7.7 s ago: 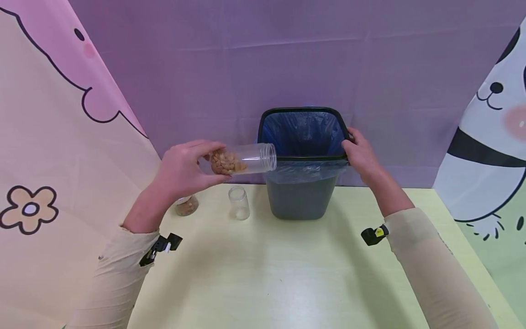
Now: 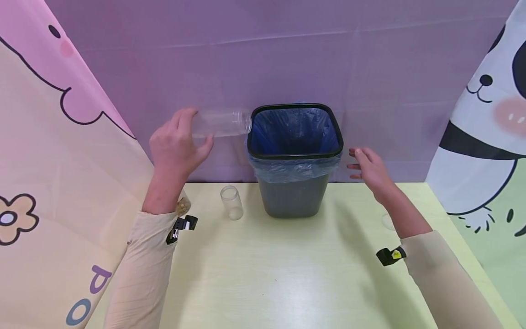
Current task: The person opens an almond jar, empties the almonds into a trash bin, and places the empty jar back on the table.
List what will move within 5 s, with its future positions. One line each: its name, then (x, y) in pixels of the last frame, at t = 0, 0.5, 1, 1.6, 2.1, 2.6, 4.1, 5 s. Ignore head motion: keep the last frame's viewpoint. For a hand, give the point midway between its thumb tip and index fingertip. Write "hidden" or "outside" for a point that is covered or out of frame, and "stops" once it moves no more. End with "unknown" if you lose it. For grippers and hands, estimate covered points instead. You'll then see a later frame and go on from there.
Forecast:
tall clear plastic jar: (220, 124) (205, 132) (189, 155) (191, 173) (194, 186) (200, 195) (211, 204) (211, 204)
left hand: (197, 123) (190, 140) (186, 163) (191, 182) (195, 195) (199, 203) (209, 210) (183, 214)
right hand: (344, 150) (346, 170) (351, 187) (350, 201) (344, 214) (341, 223) (316, 244) (282, 257)

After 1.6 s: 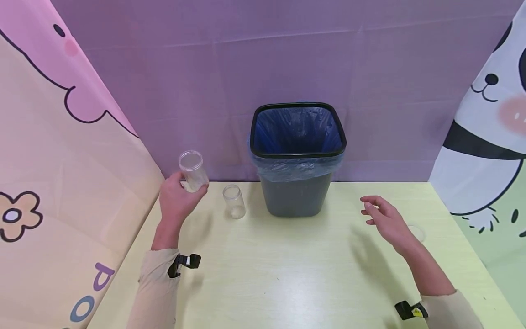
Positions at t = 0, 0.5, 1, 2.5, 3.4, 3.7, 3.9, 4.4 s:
tall clear plastic jar: (194, 172) (196, 185) (202, 194) (214, 202) stops
left hand: (194, 181) (197, 194) (201, 202) (212, 209) (185, 213) (168, 207) (169, 206) (172, 205)
right hand: (352, 200) (347, 214) (343, 223) (318, 243) (284, 257) (276, 264) (270, 265) (269, 268)

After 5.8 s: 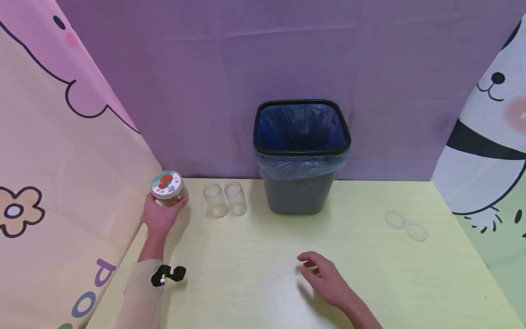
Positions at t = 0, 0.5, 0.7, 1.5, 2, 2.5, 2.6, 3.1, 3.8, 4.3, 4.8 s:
wide clear almond jar: (172, 194) (173, 194) (179, 198) (236, 214) (269, 227) (288, 234) (289, 237) (294, 242) (298, 247) (299, 249) (299, 253)
round lid with fruit label: (166, 184) (171, 183) (178, 187) (243, 206) (281, 222) (302, 233) (303, 235) (312, 238) (317, 244) (318, 246) (319, 251)
left hand: (168, 193) (172, 193) (179, 197) (232, 213) (262, 225) (278, 234) (280, 235) (285, 240) (291, 246) (292, 249) (291, 252)
right hand: (290, 261) (307, 255) (316, 251) (330, 235) (331, 231) (321, 233) (318, 235) (308, 237) (303, 240) (302, 244) (301, 249)

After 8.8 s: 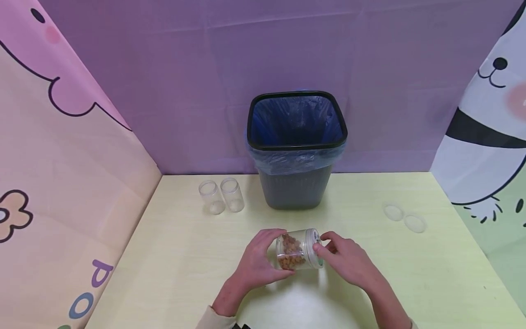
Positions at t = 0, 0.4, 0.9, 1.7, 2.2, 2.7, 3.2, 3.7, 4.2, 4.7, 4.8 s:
round lid with fruit label: (315, 248) (315, 248) (314, 250) (314, 248) (312, 252) (324, 248) (337, 237) (347, 234) (352, 232) (357, 224) (356, 224)
right hand: (307, 239) (302, 245) (304, 247) (301, 243) (300, 250) (313, 244) (326, 233) (335, 230) (339, 225) (345, 220) (344, 220)

